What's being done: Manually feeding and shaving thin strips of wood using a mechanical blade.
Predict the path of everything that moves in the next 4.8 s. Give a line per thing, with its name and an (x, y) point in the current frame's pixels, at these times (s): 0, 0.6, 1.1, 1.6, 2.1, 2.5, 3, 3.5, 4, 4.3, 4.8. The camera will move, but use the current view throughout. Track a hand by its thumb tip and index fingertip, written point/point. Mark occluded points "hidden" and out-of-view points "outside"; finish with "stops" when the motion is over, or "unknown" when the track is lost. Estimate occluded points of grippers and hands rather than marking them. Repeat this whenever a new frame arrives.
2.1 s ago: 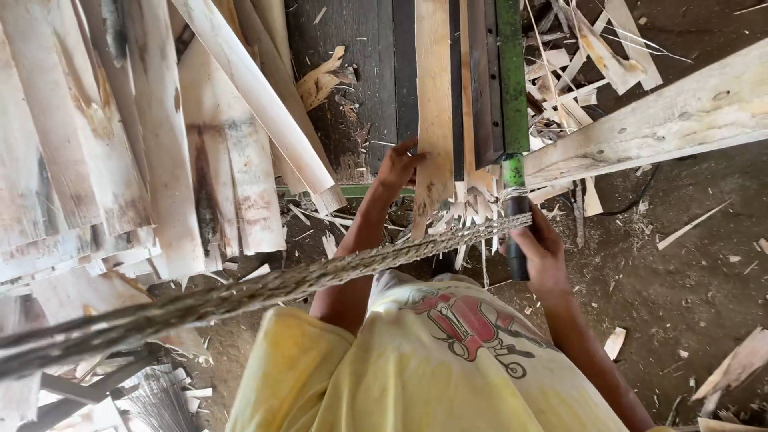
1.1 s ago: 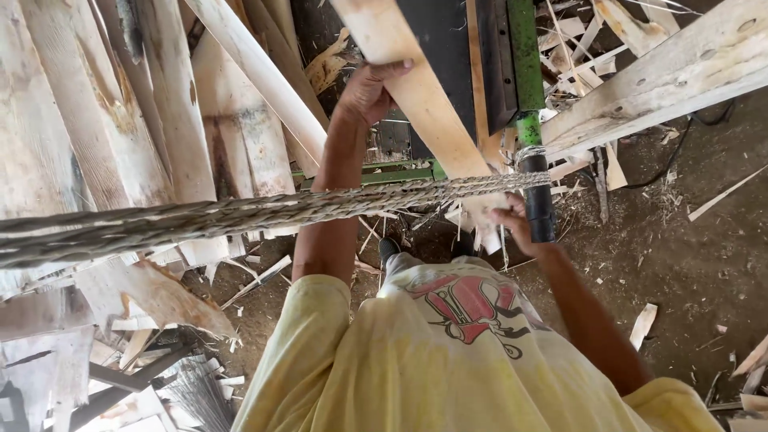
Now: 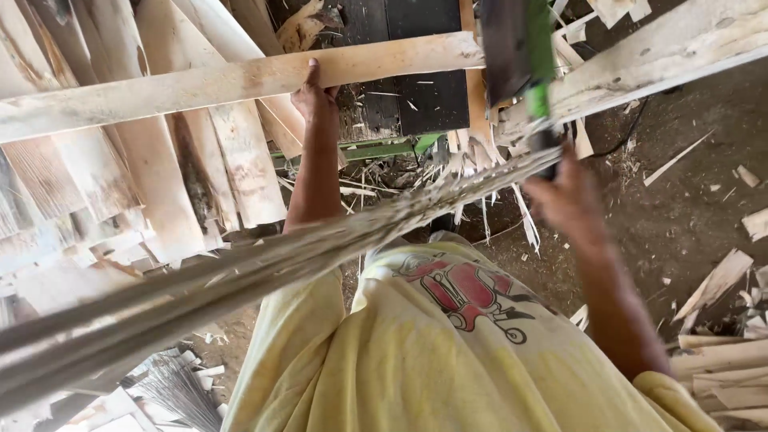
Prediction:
long thin wood veneer strip: (240, 80) (201, 75) (377, 17) (269, 54) (222, 86) (174, 65) (208, 45) (218, 45) (173, 41) (327, 31) (441, 34)
green cutter blade lever with black handle: (536, 62) (527, 30) (527, 30) (527, 30) (527, 30) (524, 37) (500, 44) (494, 61) (537, 21) stops
left hand: (314, 63)/(314, 64) (327, 100)/(310, 82) (394, 62)/(359, 47) (286, 76)/(287, 75) (279, 36)/(304, 35) (183, 53)/(186, 48) (246, 35)/(242, 35) (263, 35)/(266, 38) (237, 55)/(214, 39) (335, 15)/outside (429, 160)/(437, 154)
right hand: (522, 180)/(538, 152) (518, 192)/(510, 166) (412, 206)/(417, 189) (423, 189)/(420, 177) (591, 154)/(544, 141) (517, 185)/(523, 156) (505, 182)/(521, 150) (491, 180)/(512, 155) (483, 200)/(505, 159) (426, 211)/(430, 193) (457, 143)/(451, 155)

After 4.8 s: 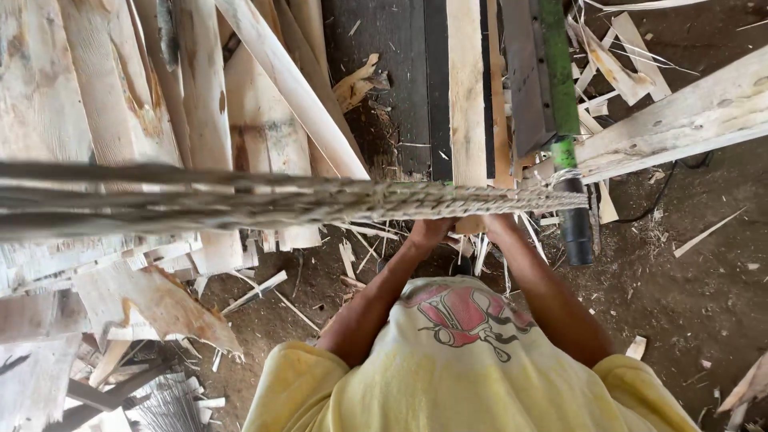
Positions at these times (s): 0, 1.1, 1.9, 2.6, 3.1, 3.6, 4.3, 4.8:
long thin wood veneer strip: (467, 96) (464, 73) (468, 99) (463, 107) (464, 107) (471, 102) (456, 88) (434, 97)
green cutter blade lever with black handle: (563, 102) (536, 101) (516, 129) (509, 131) (512, 128) (500, 132) (520, 111) (531, 105)
left hand: (449, 204)/(457, 200) (453, 188)/(451, 153) (451, 191)/(450, 159) (446, 171)/(449, 141) (449, 161)/(450, 133) (449, 161)/(452, 132) (450, 189)/(453, 182) (428, 186)/(428, 184)
right hand: (476, 191)/(470, 201) (522, 221)/(539, 183) (509, 235)/(536, 198) (504, 231)/(531, 192) (510, 232)/(537, 188) (490, 236)/(492, 213) (505, 224)/(520, 202) (538, 209)/(537, 189)

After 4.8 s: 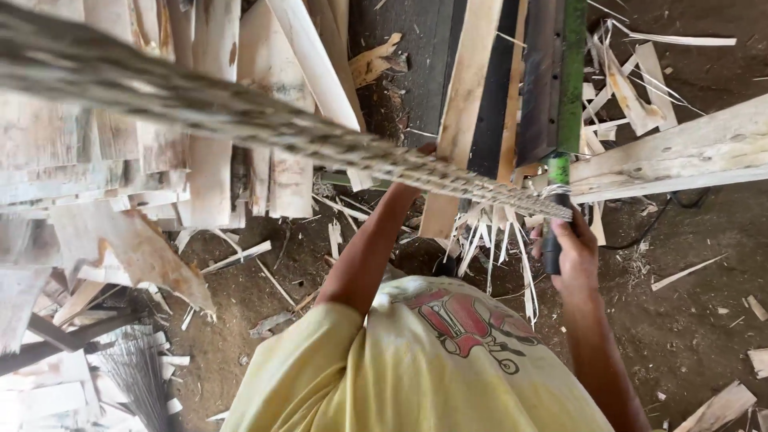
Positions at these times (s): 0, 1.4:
long thin wood veneer strip: (464, 94) (345, 171)
green cutter blade lever with black handle: (569, 114) (540, 127)
left hand: (442, 182)/(442, 180) (317, 238)/(318, 228)
right hand: (553, 221)/(553, 202) (393, 130)/(389, 135)

